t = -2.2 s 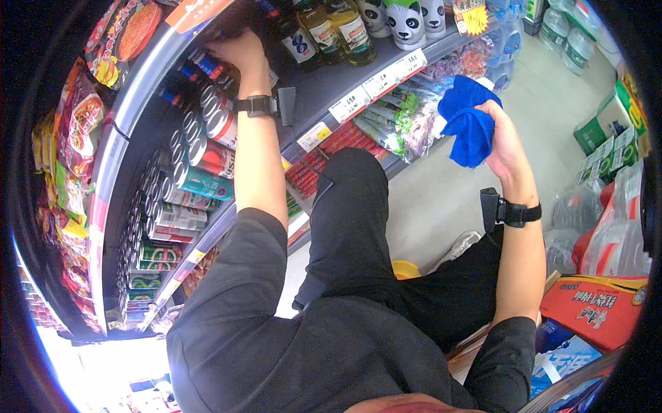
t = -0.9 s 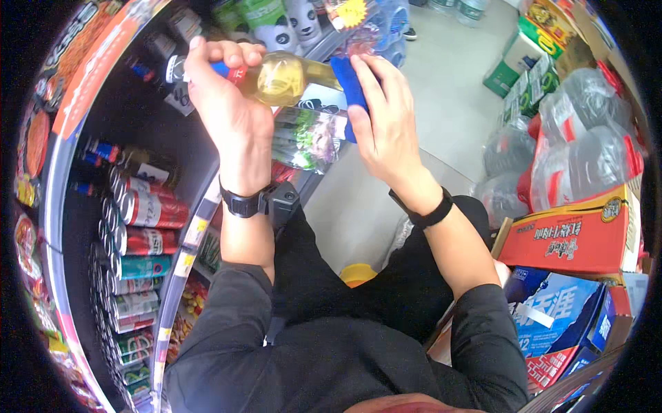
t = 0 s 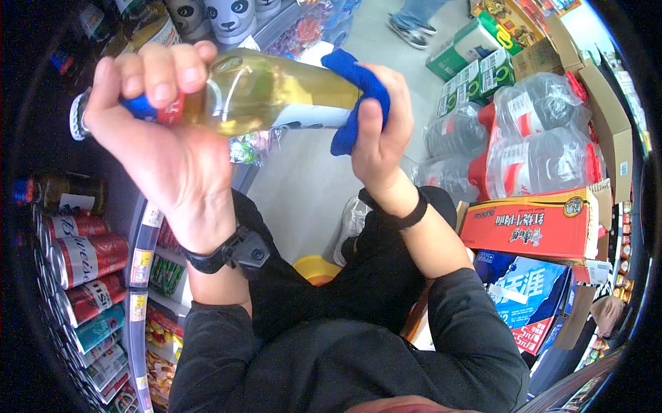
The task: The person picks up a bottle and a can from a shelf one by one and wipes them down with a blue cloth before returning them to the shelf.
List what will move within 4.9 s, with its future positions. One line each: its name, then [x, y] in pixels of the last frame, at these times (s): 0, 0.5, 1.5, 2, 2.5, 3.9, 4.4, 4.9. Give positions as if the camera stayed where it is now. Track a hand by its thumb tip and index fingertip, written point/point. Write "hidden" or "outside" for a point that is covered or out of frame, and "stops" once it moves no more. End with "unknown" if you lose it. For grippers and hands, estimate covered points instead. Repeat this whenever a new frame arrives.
blue cloth: [361, 97] [354, 146] [334, 97] [376, 122] [381, 98] [369, 146] [338, 180] [324, 176]
glass beer bottle with blue neck label: [248, 95] [260, 123] [274, 82] [297, 89] [267, 90] [311, 123] [249, 142] [238, 139]
left hand: [111, 59]/[130, 99] [133, 41]/[138, 86] [187, 34]/[216, 77] [170, 34]/[170, 77] [153, 38]/[160, 74] [292, 23]/[275, 76] [161, 26]/[152, 74] [154, 20]/[149, 74]
right hand: [356, 96]/[359, 64] [335, 100]/[298, 117] [356, 81]/[350, 62] [401, 70]/[366, 61] [411, 66]/[377, 56] [332, 117]/[314, 101] [305, 163]/[271, 174] [339, 187]/[298, 155]

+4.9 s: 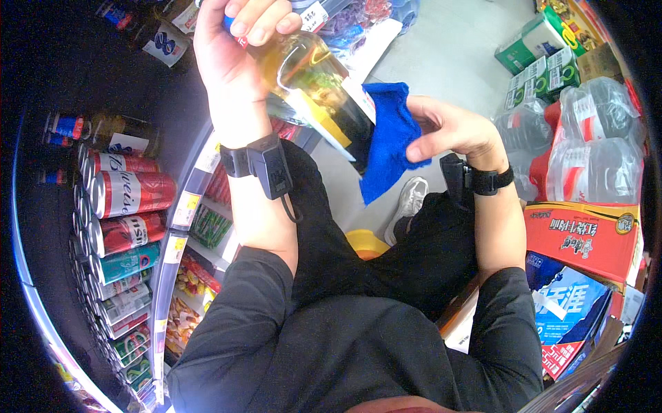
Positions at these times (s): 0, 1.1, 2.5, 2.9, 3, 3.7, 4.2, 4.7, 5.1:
blue cloth: [391, 136] [379, 121] [413, 79] [491, 68] [490, 68] [458, 65] [465, 64] [449, 75] [468, 68]
glass beer bottle with blue neck label: [308, 85] [350, 102] [401, 91] [462, 69] [460, 68] [439, 110] [430, 90] [422, 87] [432, 98]
left hand: outside/[221, 18] outside/[275, 7] outside [455, 117]/[432, 61] [451, 119]/[436, 61] [378, 103]/[440, 155] [409, 129]/[399, 82] [393, 118]/[391, 71] [412, 139]/[412, 121]
right hand: [405, 147]/[367, 114] [413, 64]/[355, 88] [393, 86]/[400, 54] [506, 34]/[479, 27] [508, 34]/[481, 25] [505, 57]/[481, 42] [472, 38]/[466, 34] [443, 46]/[443, 47] [488, 34]/[468, 36]

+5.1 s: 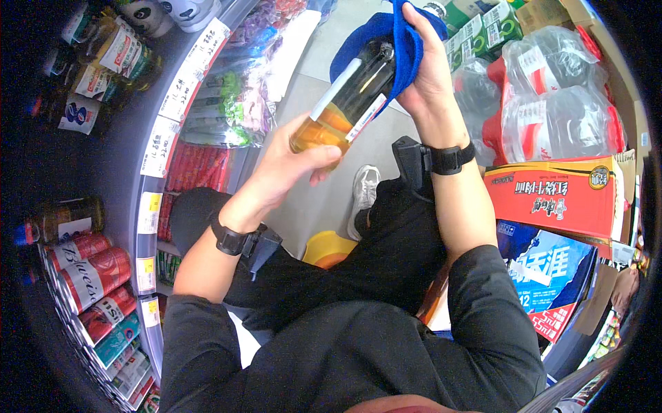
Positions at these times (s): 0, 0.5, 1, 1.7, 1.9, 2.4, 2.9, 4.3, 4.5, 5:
blue cloth: [391, 50] [412, 46] [353, 75] [361, 88] [341, 68] [356, 81] [333, 76] [285, 181] [299, 146] [285, 139]
glass beer bottle with blue neck label: [354, 95] [380, 107] [327, 125] [336, 151] [315, 118] [320, 141] [314, 123] [193, 143] [215, 110] [193, 209]
left hand: [340, 148]/[338, 123] [327, 131]/[346, 121] [363, 146]/[335, 100] [353, 181]/[357, 146] [337, 137]/[322, 107] [343, 155]/[329, 104] [343, 149]/[345, 120] [242, 141]/[241, 61] [244, 97]/[219, 59] [220, 116]/[170, 87]
right hand: [410, 5]/[386, 13] [447, 0]/[436, 21] [319, 56]/[328, 56] [376, 21]/[353, 50] [354, 17]/[323, 27] [373, 19]/[360, 68] [351, 26]/[303, 48] [282, 92]/[248, 113] [297, 77]/[261, 91] [275, 102]/[244, 107]

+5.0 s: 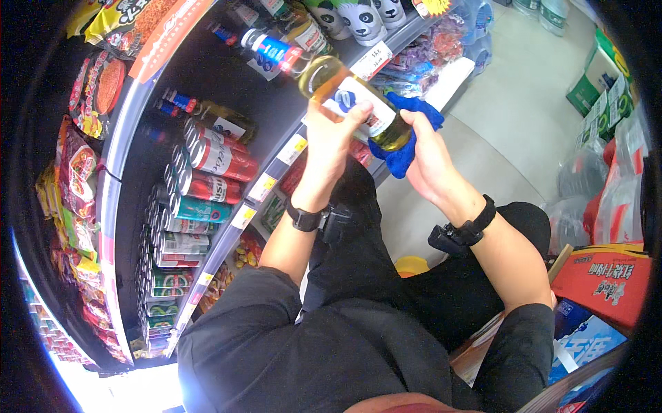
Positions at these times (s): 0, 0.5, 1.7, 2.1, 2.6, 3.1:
blue cloth: [409, 136] [398, 138] [399, 139] [398, 141] [407, 128] [459, 89]
glass beer bottle with blue neck label: [341, 95] [261, 83] [268, 64] [274, 66] [260, 63] [260, 63]
left hand: [368, 98]/[343, 73] [285, 78]/[261, 67] [291, 84]/[266, 82] [293, 85]/[272, 79] [294, 88]/[278, 78] [335, 375]/[360, 381]
right hand: [407, 107]/[387, 105] [397, 118]/[391, 121] [401, 121]/[392, 110] [402, 122]/[394, 111] [423, 103]/[409, 93] [487, 46]/[451, 27]

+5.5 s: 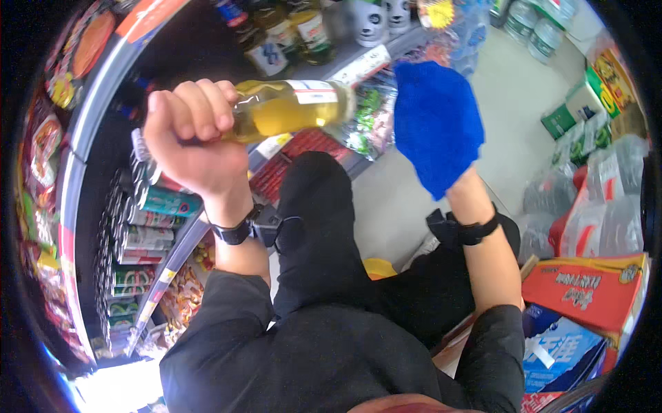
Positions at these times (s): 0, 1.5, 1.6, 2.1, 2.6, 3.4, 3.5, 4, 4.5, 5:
blue cloth: [437, 124] [432, 156] [439, 145] [437, 90] [438, 111] [409, 245] [407, 239] [413, 169] [431, 108] [479, 144]
glass beer bottle with blue neck label: [264, 112] [391, 92] [392, 93] [356, 71] [378, 91] [379, 145] [377, 139] [365, 113] [372, 79] [401, 88]
left hand: [162, 92]/[189, 131] [310, 24]/[302, 50] [316, 22]/[307, 49] [282, 22]/[284, 50] [314, 17]/[315, 60] [335, 15]/[315, 47] [334, 16]/[315, 46] [335, 16]/[312, 46] [311, 22]/[302, 45] [328, 28]/[319, 49]
right hand: [409, 109]/[406, 72] [453, 105]/[423, 100] [461, 102]/[438, 94] [425, 118]/[430, 80] [428, 119]/[446, 85] [414, 170]/[407, 158] [411, 169]/[404, 154] [401, 181]/[393, 152] [421, 120]/[442, 79] [438, 120]/[442, 101]

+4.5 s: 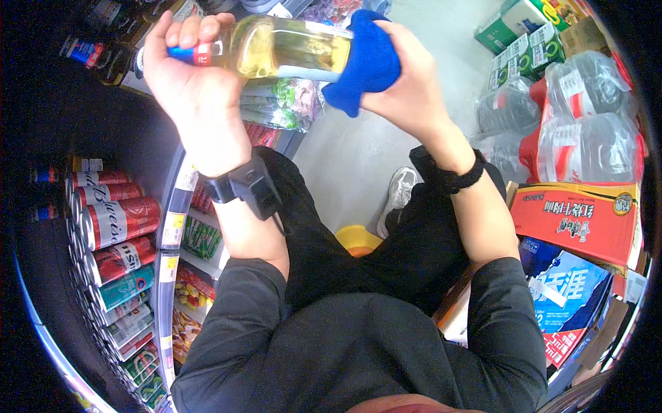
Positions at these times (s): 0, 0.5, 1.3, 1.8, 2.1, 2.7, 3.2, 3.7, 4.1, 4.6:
blue cloth: [365, 62] [440, 95] [438, 92] [419, 95] [379, 95] [383, 93] [389, 92] [394, 95] [388, 81] [367, 111]
glass beer bottle with blue neck label: [277, 49] [320, 47] [325, 57] [324, 45] [311, 42] [298, 47] [285, 53] [291, 60] [282, 54] [323, 81]
left hand: [174, 10]/[171, 45] [201, 8]/[197, 39] [207, 5]/[201, 37] [228, 13]/[220, 37] [215, 16]/[212, 41] [203, 16]/[202, 44] [206, 31]/[221, 35] [212, 20]/[222, 29] [171, 16]/[170, 48] outside/[262, 56]
right hand: [355, 81]/[372, 23] [381, 77]/[376, 49] [395, 74]/[396, 33] [357, 94]/[395, 36] [348, 95]/[358, 63] [401, 49]/[363, 49] [351, 99]/[336, 73] [329, 125]/[366, 38] [343, 88]/[373, 24] [332, 118]/[346, 68]

